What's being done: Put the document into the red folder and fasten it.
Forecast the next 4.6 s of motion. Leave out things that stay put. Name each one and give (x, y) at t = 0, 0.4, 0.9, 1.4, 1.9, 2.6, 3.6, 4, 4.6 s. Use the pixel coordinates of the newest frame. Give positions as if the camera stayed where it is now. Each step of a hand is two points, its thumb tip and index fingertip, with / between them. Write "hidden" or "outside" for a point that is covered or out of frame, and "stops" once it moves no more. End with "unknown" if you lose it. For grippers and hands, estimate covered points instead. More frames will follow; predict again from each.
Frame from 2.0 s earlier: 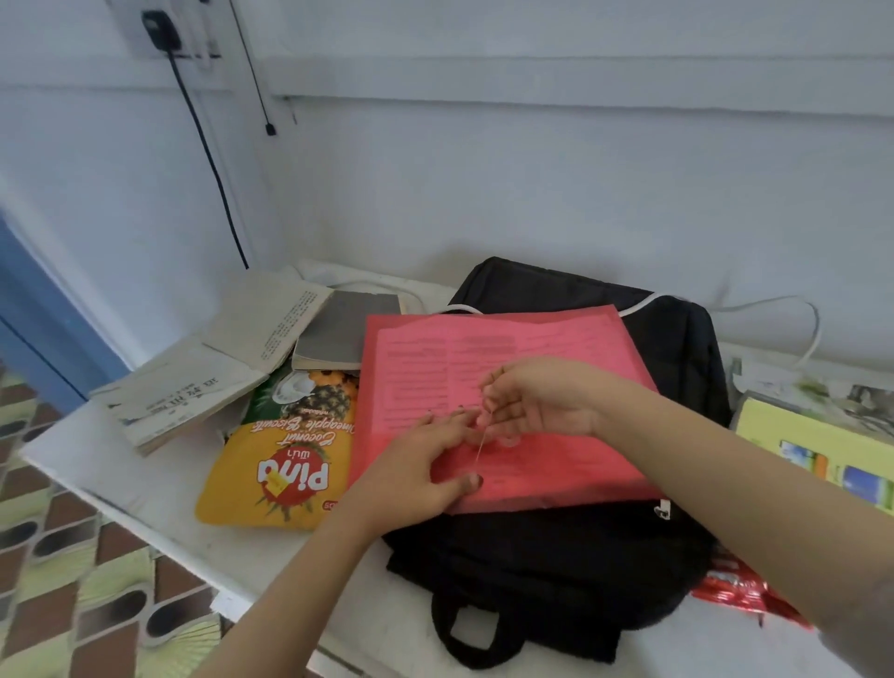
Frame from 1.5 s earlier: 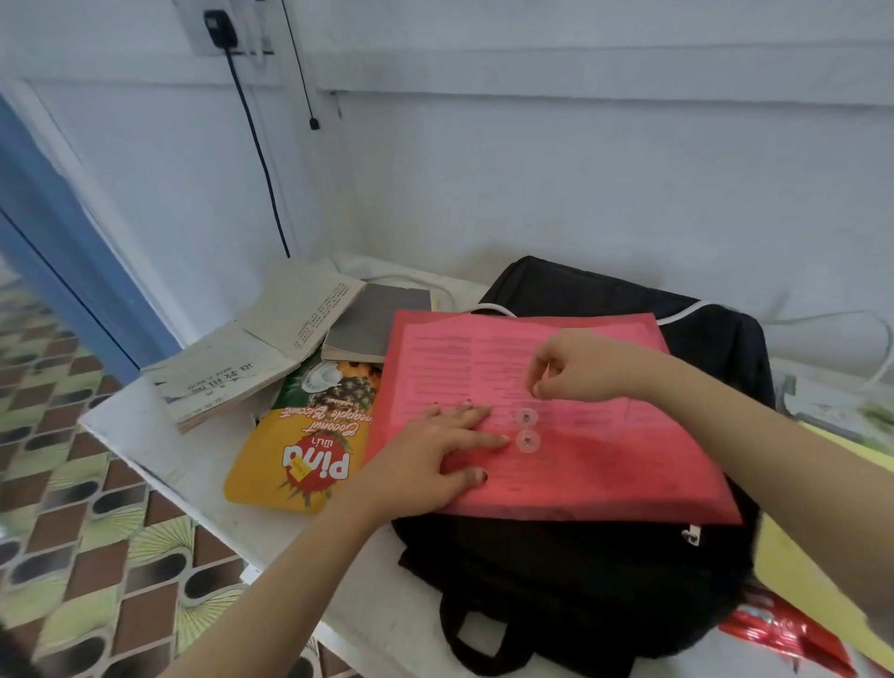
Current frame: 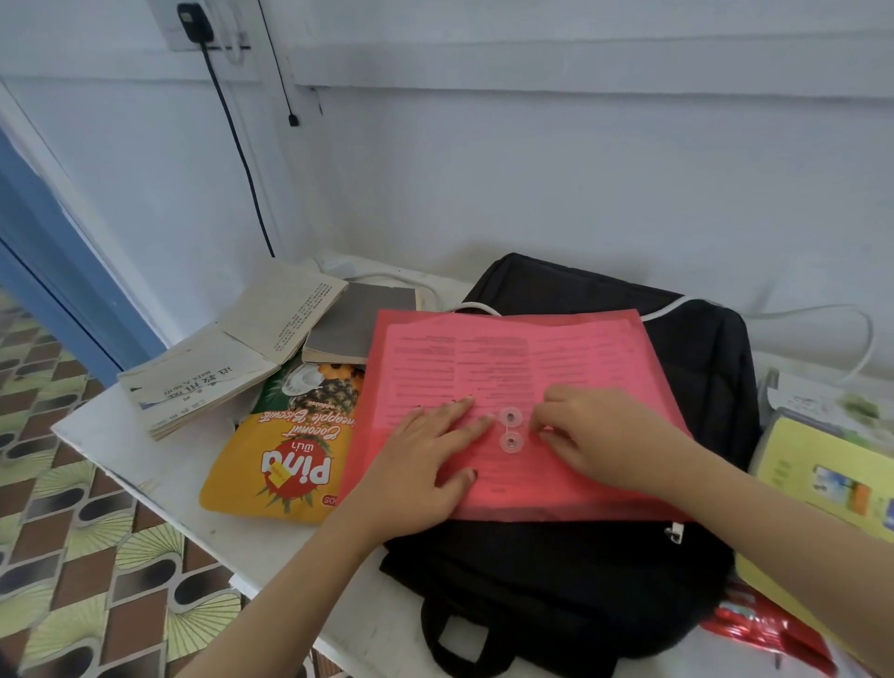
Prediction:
left hand: (477, 472)/(493, 406) (483, 470)/(478, 387) (480, 474)/(439, 362) (480, 471)/(440, 360) (483, 472)/(443, 362) (481, 470)/(440, 362) (479, 471)/(439, 364) (480, 471)/(450, 372) (483, 471)/(476, 401)
right hand: (532, 419)/(525, 421) (510, 458)/(500, 461) (491, 398)/(483, 400) (527, 404)/(526, 407) (500, 444)/(495, 445) (511, 393)/(505, 391) (497, 419)/(490, 416) (508, 396)/(497, 401) (536, 390)/(530, 396)

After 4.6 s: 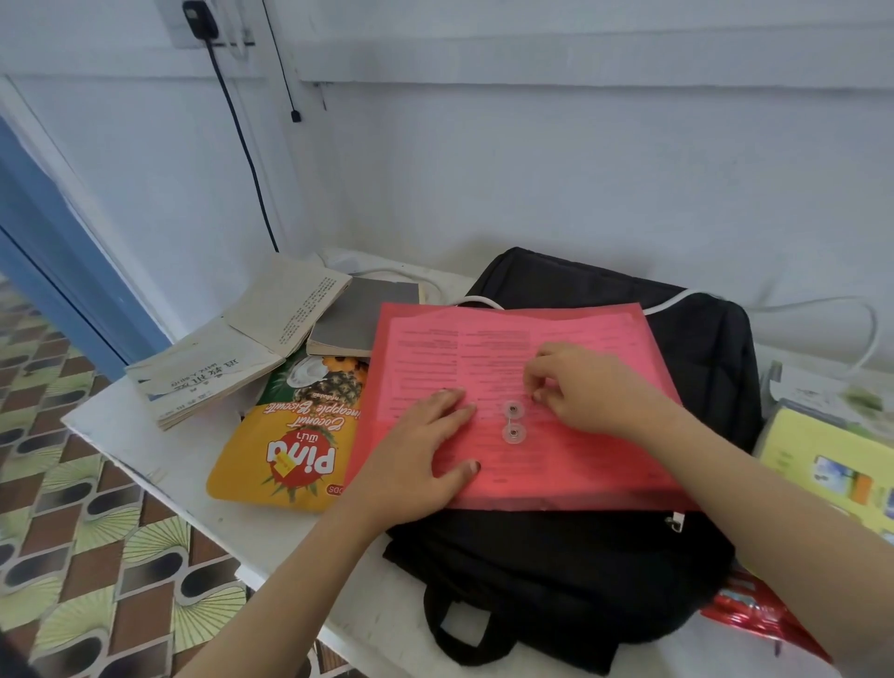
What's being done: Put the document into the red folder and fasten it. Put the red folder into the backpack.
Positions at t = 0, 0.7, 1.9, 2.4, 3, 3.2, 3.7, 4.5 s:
red document folder: (517, 407) (522, 425) (489, 459) (536, 510) (674, 631) (688, 644) outside outside
black backpack: (576, 526) (576, 526) (576, 526) (576, 526) (576, 526) (576, 526) (516, 409) (532, 419)
left hand: (483, 461)/(477, 393) (464, 479)/(475, 414) (375, 388)/(403, 336) (442, 340)/(456, 278) (371, 587)/(480, 520) (397, 577)/(471, 535) (482, 458)/(508, 446) (517, 440)/(552, 405)
right hand: (537, 383)/(531, 388) (645, 418)/(610, 354) (572, 648)/(579, 547) outside/(566, 664) outside outside outside outside

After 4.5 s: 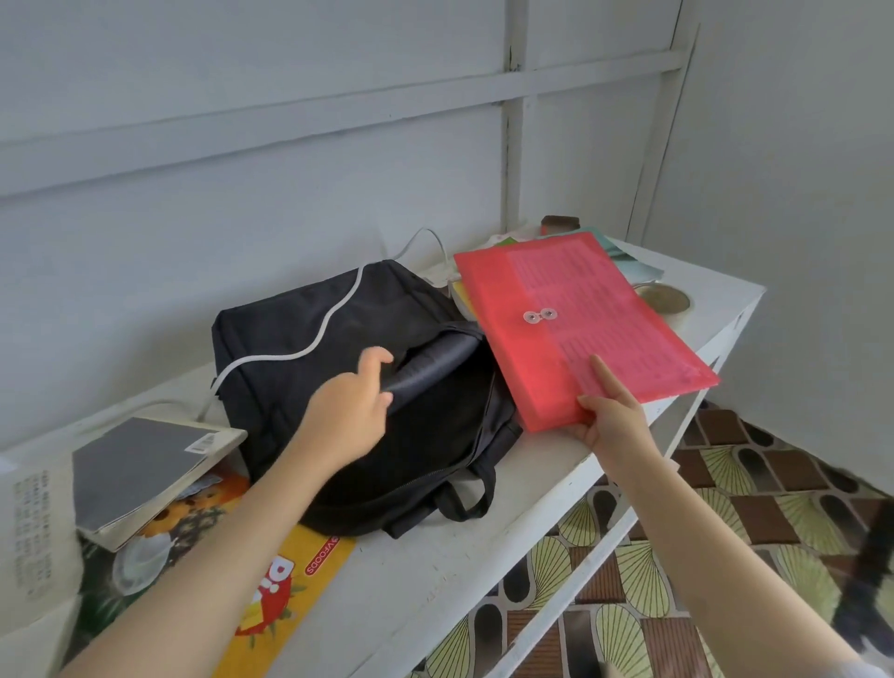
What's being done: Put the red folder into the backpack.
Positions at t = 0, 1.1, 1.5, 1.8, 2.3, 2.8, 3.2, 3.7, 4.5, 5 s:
red document folder: (576, 324) (575, 331) (581, 345) (594, 371) (665, 429) (518, 501) (469, 481) (424, 453) (391, 426) (390, 421)
black backpack: (370, 384) (371, 393) (369, 400) (367, 404) (364, 404) (341, 396) (341, 386) (351, 379) (341, 357) (337, 354)
left hand: (389, 382)/(387, 346) (386, 406)/(381, 342) (363, 411)/(384, 340) (372, 403)/(382, 345) (357, 365)/(377, 320) (349, 344)/(375, 301) (345, 343)/(371, 298) (345, 353)/(371, 306) (328, 337)/(350, 286) (316, 330)/(340, 280)
right hand: (577, 401)/(586, 359) (582, 407)/(591, 363) (585, 417)/(603, 375) (596, 434)/(619, 377) (642, 507)/(659, 408) (548, 570)/(550, 471) (499, 545)/(507, 471) (456, 508)/(463, 447) (417, 477)/(428, 416) (438, 464)/(422, 412)

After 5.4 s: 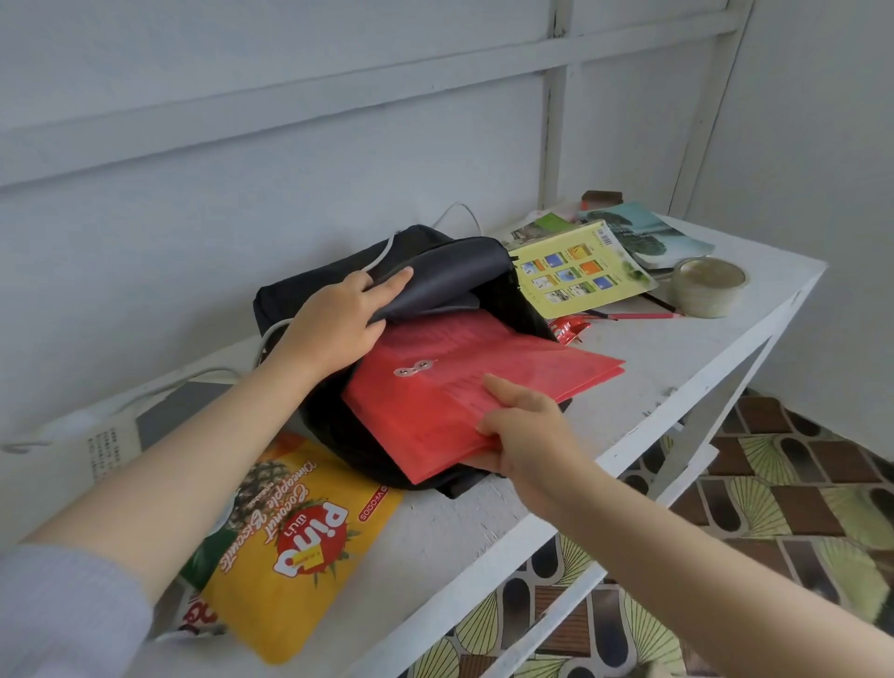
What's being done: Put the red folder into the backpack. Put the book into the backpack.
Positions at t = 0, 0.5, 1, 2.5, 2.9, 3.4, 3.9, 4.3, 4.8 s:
red document folder: (450, 377) (437, 375) (416, 354) (485, 350) stops
black backpack: (397, 322) (410, 330) (415, 357) (439, 334) (438, 336) (457, 333) stops
yellow book: (574, 270) (574, 270) (574, 270) (574, 270) (566, 270) (563, 279) (571, 271) (578, 264) (591, 229)
left hand: (377, 315)/(404, 266) (390, 318)/(417, 266) (382, 324)/(408, 271) (511, 293)/(503, 266) (510, 297)/(489, 287) (524, 264)/(500, 245) (530, 264)/(506, 218) (532, 243)/(525, 196) (546, 202)/(544, 154)
right hand: (476, 426)/(473, 379) (459, 424)/(459, 372) (416, 389)/(427, 346) (595, 308)/(583, 298) (595, 258)/(586, 240) (594, 206)/(600, 207) (586, 210)/(594, 189) (586, 226)/(583, 179) (595, 200)/(577, 142)

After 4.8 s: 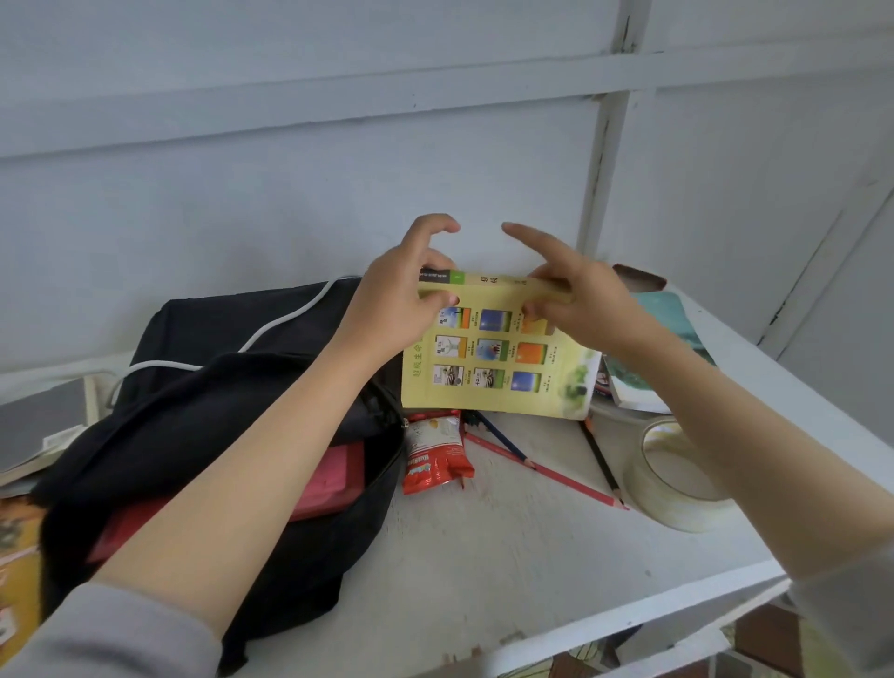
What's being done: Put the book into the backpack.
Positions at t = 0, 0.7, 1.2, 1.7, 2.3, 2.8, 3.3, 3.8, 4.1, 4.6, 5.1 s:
black backpack: (223, 447) (223, 447) (223, 447) (223, 447) (223, 447) (217, 460) (227, 451) (220, 454) (204, 457) (180, 498) (188, 469)
yellow book: (500, 347) (499, 246) (509, 299) (466, 370) (401, 405) (418, 429) (395, 468) (376, 501) (339, 530) (208, 459) (243, 394)
left hand: (451, 293)/(452, 228) (480, 299)/(375, 227) (457, 317)/(483, 284) (414, 336)/(450, 306) (315, 333)/(333, 276) (239, 459)/(238, 401) (239, 396)/(264, 371) (238, 466)/(266, 400) (220, 388)/(249, 345) (194, 345)/(214, 307) (171, 327)/(188, 284)
right hand: (530, 305)/(504, 221) (571, 253)/(621, 192) (587, 269)/(617, 190) (557, 330)/(514, 285) (491, 410)/(467, 365) (484, 473)/(483, 424) (459, 534)/(469, 480) (427, 579)/(453, 520) (407, 613)/(422, 535) (285, 480)/(280, 423) (217, 432)/(270, 384)

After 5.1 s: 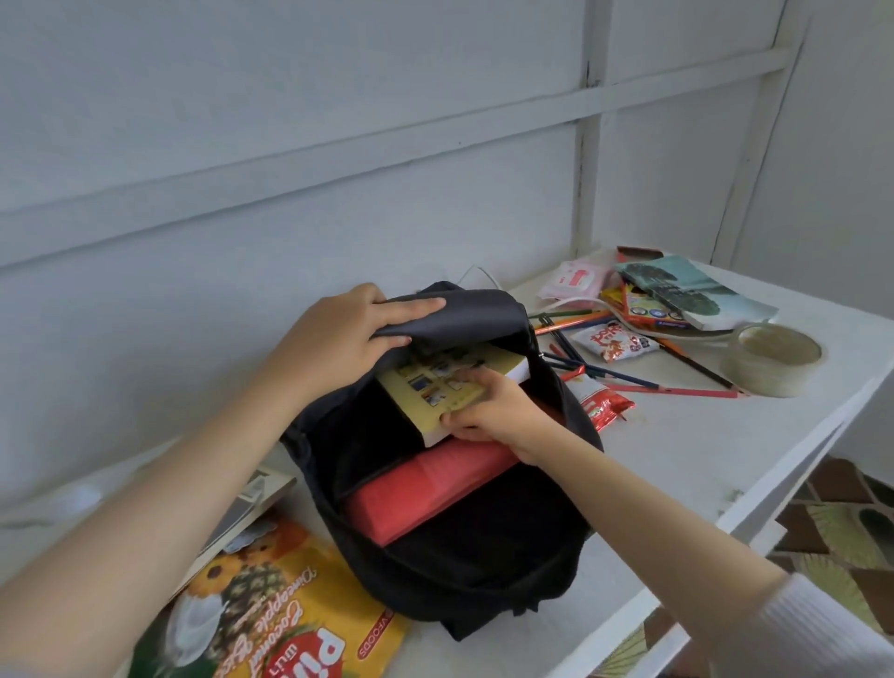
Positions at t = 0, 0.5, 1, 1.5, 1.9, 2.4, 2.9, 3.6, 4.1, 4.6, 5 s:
black backpack: (433, 454) (441, 460) (441, 446) (444, 444) (446, 437) (459, 423) stops
yellow book: (444, 384) (451, 381) (449, 364) (455, 377) hidden hidden hidden hidden hidden hidden hidden
teal book with tree cover: (694, 292) (694, 292) (694, 292) (694, 292) (694, 292) (691, 288) (684, 264) (641, 306) (597, 339) (569, 347) (566, 358)
left hand: (406, 329)/(437, 283) (406, 335)/(440, 290) (394, 332)/(435, 296) (411, 339)/(439, 297) (527, 365)/(532, 355) (631, 379)/(610, 356) (624, 352)/(607, 308) (646, 260)/(619, 207) (593, 290)/(606, 271) (575, 324)/(523, 290) (493, 432)/(508, 345)
right hand: (438, 420)/(448, 377) (421, 448)/(395, 409) (421, 412)/(397, 382) (456, 452)/(456, 401) (606, 367)/(586, 367) (690, 332)/(699, 288) (726, 269)/(691, 232) (763, 234)/(763, 218) (707, 325)/(687, 285) (672, 345)/(650, 301) (658, 365)/(645, 319)

